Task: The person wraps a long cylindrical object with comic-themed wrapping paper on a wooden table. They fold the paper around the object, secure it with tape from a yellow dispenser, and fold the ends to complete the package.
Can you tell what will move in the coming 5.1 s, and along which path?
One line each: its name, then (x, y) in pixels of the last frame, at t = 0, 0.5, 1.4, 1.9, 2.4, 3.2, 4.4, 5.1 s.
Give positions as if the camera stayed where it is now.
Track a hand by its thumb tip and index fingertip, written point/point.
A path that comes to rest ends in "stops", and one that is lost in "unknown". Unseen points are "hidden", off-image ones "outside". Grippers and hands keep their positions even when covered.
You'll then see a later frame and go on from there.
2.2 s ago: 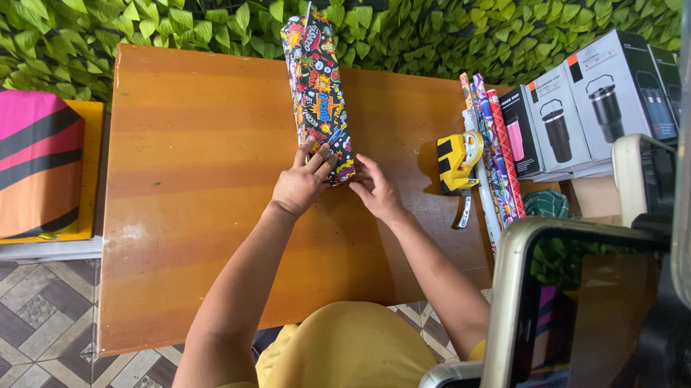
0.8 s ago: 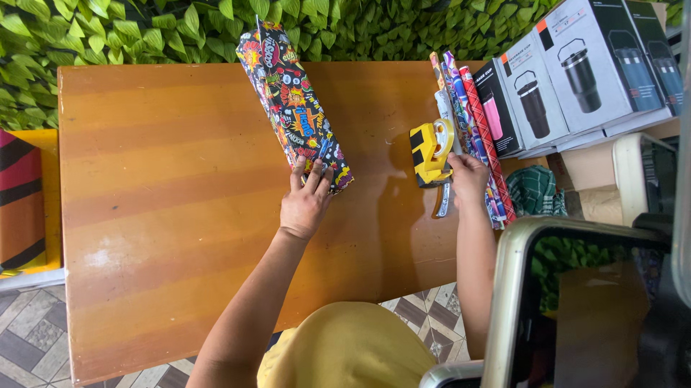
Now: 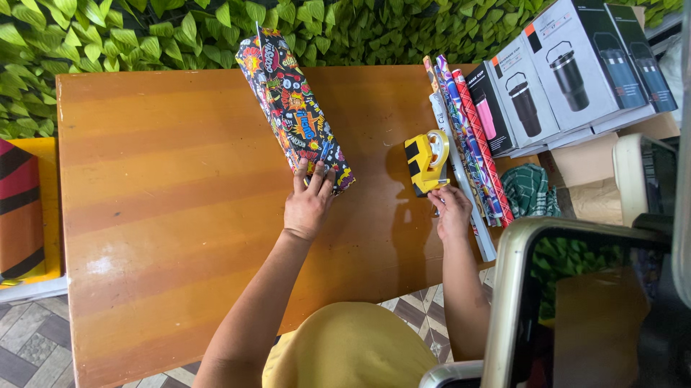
long package in comic-print wrapping paper: (295, 112) (296, 112) (294, 111) (297, 113) (308, 123) (252, 147) (254, 145) (246, 161)
left hand: (329, 192)/(331, 169) (328, 193)/(331, 169) (330, 193)/(332, 167) (332, 194)/(335, 169) (351, 216)/(358, 172) (314, 210)/(326, 206) (334, 208)/(343, 197) (313, 229)/(341, 209)
right hand: (444, 188)/(441, 188) (443, 188)/(442, 191) (440, 188)/(440, 190) (359, 207)/(367, 190) (363, 188)/(394, 166) (368, 193)/(361, 192) (347, 196)/(349, 192) (345, 197)/(338, 166)

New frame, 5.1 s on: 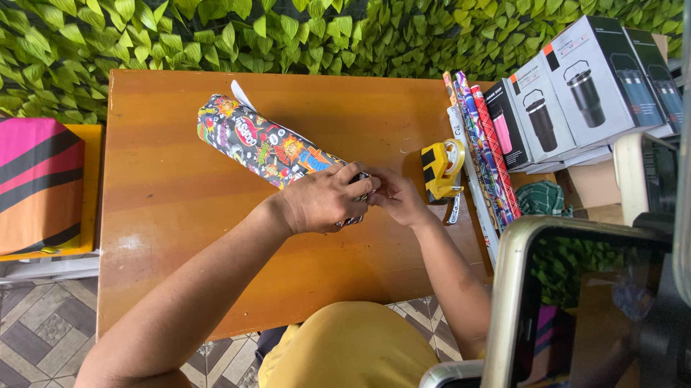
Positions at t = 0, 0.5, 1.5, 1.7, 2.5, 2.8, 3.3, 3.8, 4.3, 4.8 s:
long package in comic-print wrapping paper: (281, 156) (285, 155) (326, 129) (334, 128) stops
left hand: (338, 225)/(365, 207) (337, 218)/(369, 201) (349, 209)/(350, 196) (354, 207)/(353, 192) (356, 203)/(355, 194) (356, 205)/(354, 179) (348, 206)/(347, 201) (352, 206)/(323, 170) stops
right hand: (368, 198)/(364, 169) (371, 195)/(367, 167) (346, 207)/(361, 188) (352, 209)/(372, 182) (359, 194)/(361, 184) (356, 193)/(361, 184) (357, 195)/(360, 184) (356, 199)/(372, 161) stops

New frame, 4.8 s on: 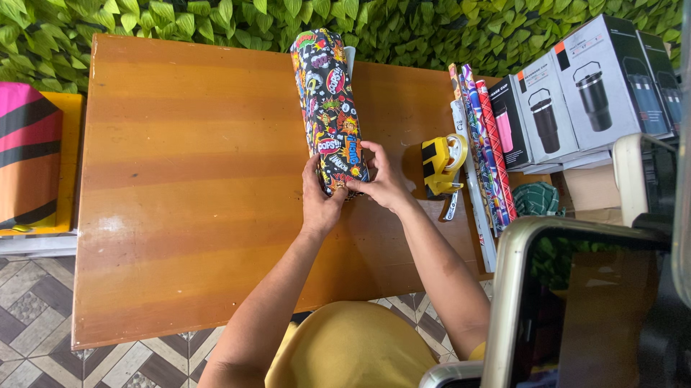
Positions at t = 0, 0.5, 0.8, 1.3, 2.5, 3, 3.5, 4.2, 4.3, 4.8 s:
long package in comic-print wrapping paper: (330, 112) (331, 111) (332, 110) (350, 109) stops
left hand: (344, 188)/(316, 153) (345, 189)/(316, 152) (344, 189)/(316, 153) (345, 183)/(325, 144) (346, 184)/(324, 145) (345, 184)/(324, 144) (348, 185)/(325, 143) (364, 185)/(357, 182) (377, 195)/(367, 178) (366, 189)/(363, 186)
right hand: (348, 185)/(365, 144) (373, 188)/(376, 167) (453, 189)/(449, 191) (458, 178)/(450, 183) (453, 192)/(453, 190) (452, 203)/(452, 202) (375, 190)/(376, 189) (379, 186)/(375, 187) (379, 191)/(377, 189) (383, 192)/(378, 174)

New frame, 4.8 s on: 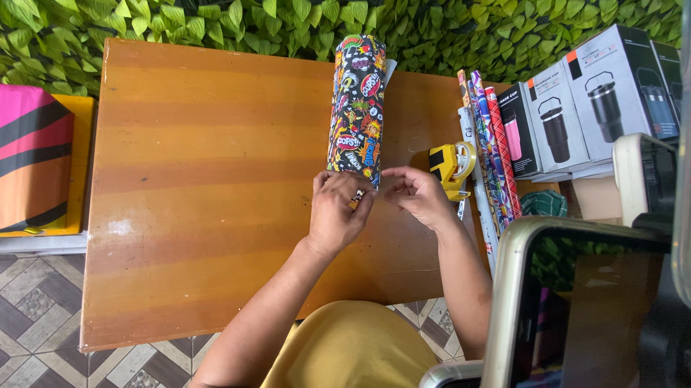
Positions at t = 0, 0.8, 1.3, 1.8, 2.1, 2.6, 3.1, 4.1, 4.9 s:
left hand: (371, 194)/(369, 192) (344, 197)/(329, 179) (354, 194)/(331, 165) (356, 188)/(330, 167) (359, 189)/(332, 168) (359, 189)/(332, 167) (358, 187)/(331, 166) (351, 182)/(333, 175) (355, 186)/(353, 178)
right hand: (388, 198)/(383, 179) (388, 179)/(389, 178) (365, 184)/(368, 181) (358, 179)/(358, 172) (358, 183)/(361, 176) (361, 185)/(364, 179) (355, 186)/(362, 177) (353, 180)/(358, 159) (356, 172)/(361, 162)

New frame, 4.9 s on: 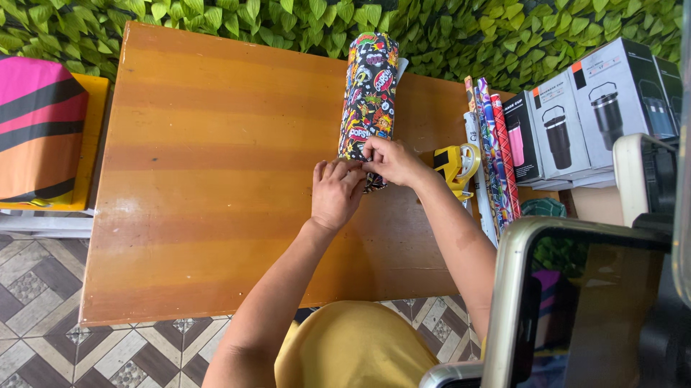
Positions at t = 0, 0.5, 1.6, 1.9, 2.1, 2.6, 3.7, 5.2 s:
long package in comic-print wrapping paper: (368, 111) (369, 111) (361, 119) (344, 144) (334, 159) (329, 162) (315, 187) (280, 190)
left hand: (364, 180)/(362, 173) (360, 183)/(363, 171) (353, 191)/(331, 148) (308, 206)/(305, 167) (283, 214)/(289, 177) (273, 215)/(285, 183) (326, 192)/(317, 168) (334, 268)/(318, 233)
right hand: (364, 167)/(370, 158) (370, 173)/(372, 165) (368, 205)/(359, 177) (366, 182)/(377, 161) (370, 182)/(396, 155) (311, 199)/(295, 188) (337, 200)/(338, 179) (330, 272)/(328, 213)

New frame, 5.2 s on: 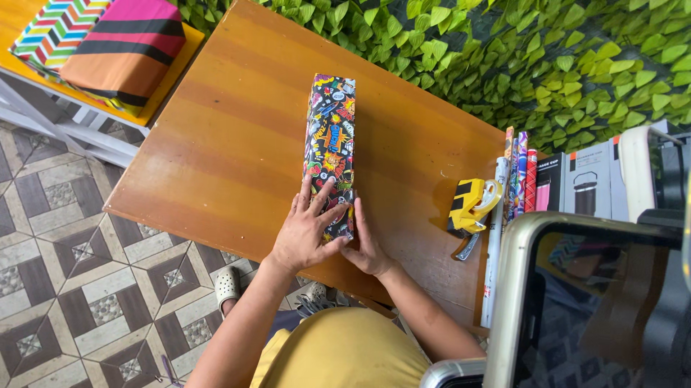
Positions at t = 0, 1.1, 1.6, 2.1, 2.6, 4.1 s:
long package in comic-print wrapping paper: (330, 155) (370, 153) (371, 150) (366, 151) stops
left hand: (348, 239)/(346, 205) (345, 195)/(369, 182) (342, 200)/(372, 190) (371, 187)/(371, 185) (377, 185)/(391, 177) (369, 195)/(388, 174)
right hand: (341, 245)/(359, 196) (366, 214)/(389, 192) (396, 209)/(389, 194) (382, 187)/(388, 188) (371, 216)/(391, 190) (372, 200)/(384, 207)

